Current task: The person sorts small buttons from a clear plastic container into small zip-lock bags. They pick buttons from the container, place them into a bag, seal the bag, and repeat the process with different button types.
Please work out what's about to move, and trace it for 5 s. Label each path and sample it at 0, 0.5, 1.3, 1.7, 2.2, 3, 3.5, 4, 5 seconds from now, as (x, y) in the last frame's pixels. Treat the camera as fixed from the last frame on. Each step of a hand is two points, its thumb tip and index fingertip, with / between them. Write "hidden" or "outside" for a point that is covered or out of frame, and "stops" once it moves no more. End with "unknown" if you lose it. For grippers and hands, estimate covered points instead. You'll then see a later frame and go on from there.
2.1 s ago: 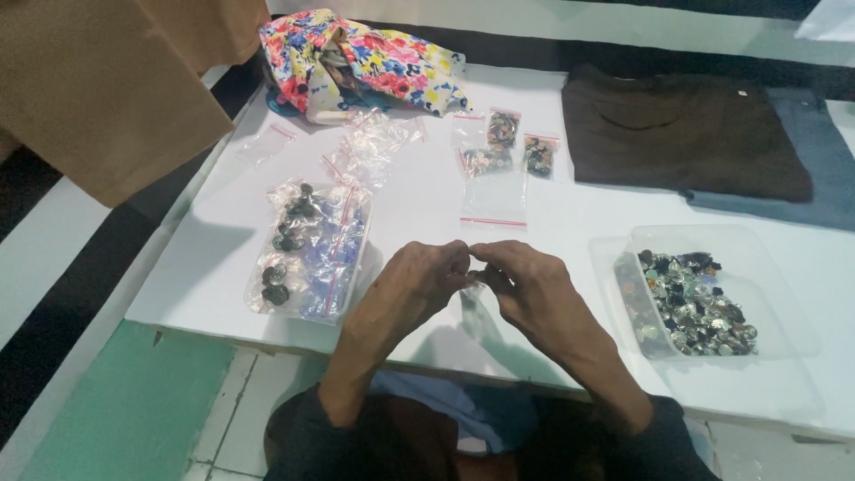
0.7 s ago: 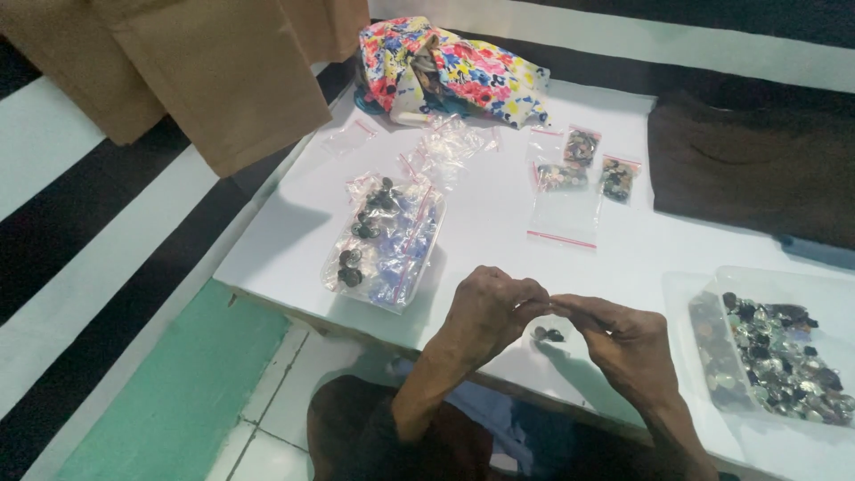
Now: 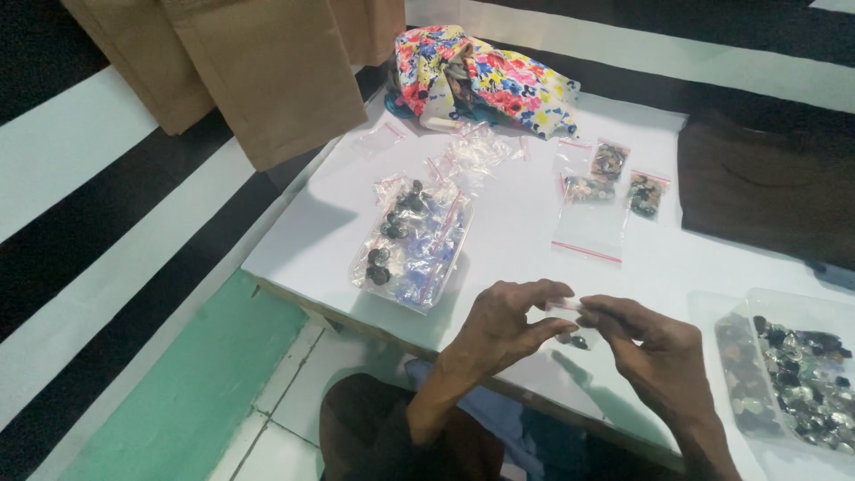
small zip-lock bag of dark buttons: (570, 327) (581, 304) (403, 245) (400, 247) (428, 201) (428, 201) (427, 206) (425, 200) (422, 200)
left hand: (574, 327)/(572, 295) (563, 322)/(559, 311) (374, 227)/(374, 206) (377, 225)/(376, 211) (411, 172)/(402, 162) (405, 174)/(407, 161) (423, 184)/(415, 166) (418, 178)/(408, 159) (399, 181)/(393, 162)
right hand: (590, 325)/(585, 304) (618, 293)/(632, 267) (442, 282)/(432, 258) (435, 266)/(424, 254) (459, 209)/(447, 196) (458, 220)/(448, 197) (443, 230)/(446, 208) (440, 229)/(447, 202) (441, 231)/(450, 200)

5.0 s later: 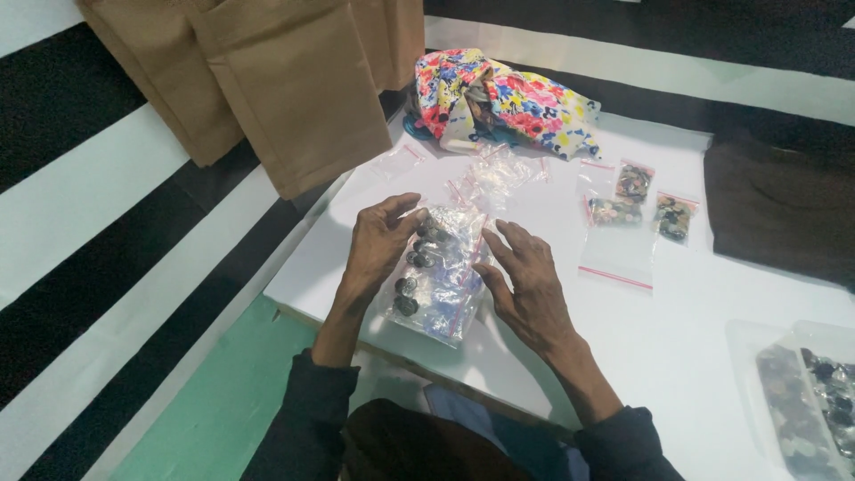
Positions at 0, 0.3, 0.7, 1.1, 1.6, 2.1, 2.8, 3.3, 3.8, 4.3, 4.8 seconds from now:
left hand: (429, 214)/(421, 193) (427, 217)/(422, 196) (484, 234)/(491, 223) (620, 339)/(641, 319) outside (791, 401)/(795, 395) (816, 396)/(824, 399) (846, 402)/(850, 396) (836, 428)/(834, 436) (852, 404)/(853, 401) (842, 406)/(853, 407)
right hand: (473, 267)/(481, 233) (480, 268)/(487, 236) (525, 270)/(527, 251) (644, 315)/(637, 297) outside outside/(837, 419) outside outside outside outside outside

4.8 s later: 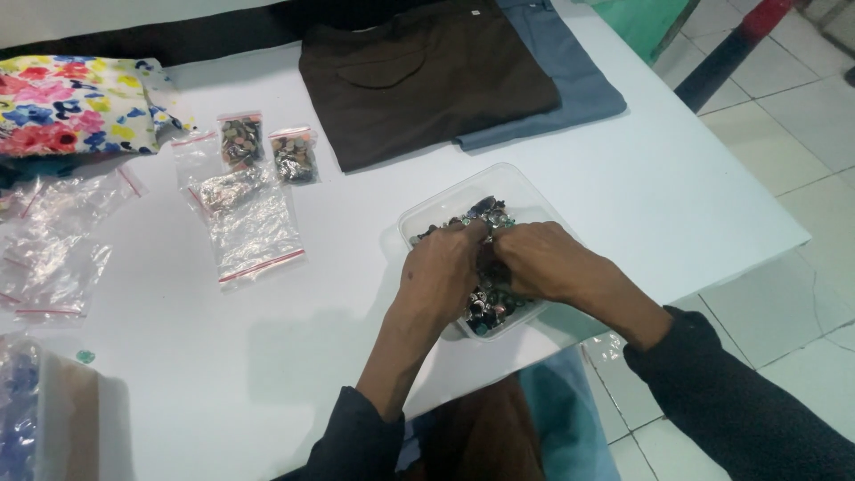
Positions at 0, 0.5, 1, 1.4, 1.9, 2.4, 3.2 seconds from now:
left hand: (469, 252)/(478, 245) (466, 250)/(474, 235) (476, 238)/(482, 224) (479, 241)/(481, 228) (474, 237)/(475, 233) (469, 239)/(473, 236) (466, 227)/(476, 214)
right hand: (509, 265)/(507, 267) (486, 273)/(505, 266) (494, 234)/(480, 234) (496, 228)/(477, 234) (496, 233)/(480, 224) (497, 239)/(475, 212) (486, 218)/(474, 190)

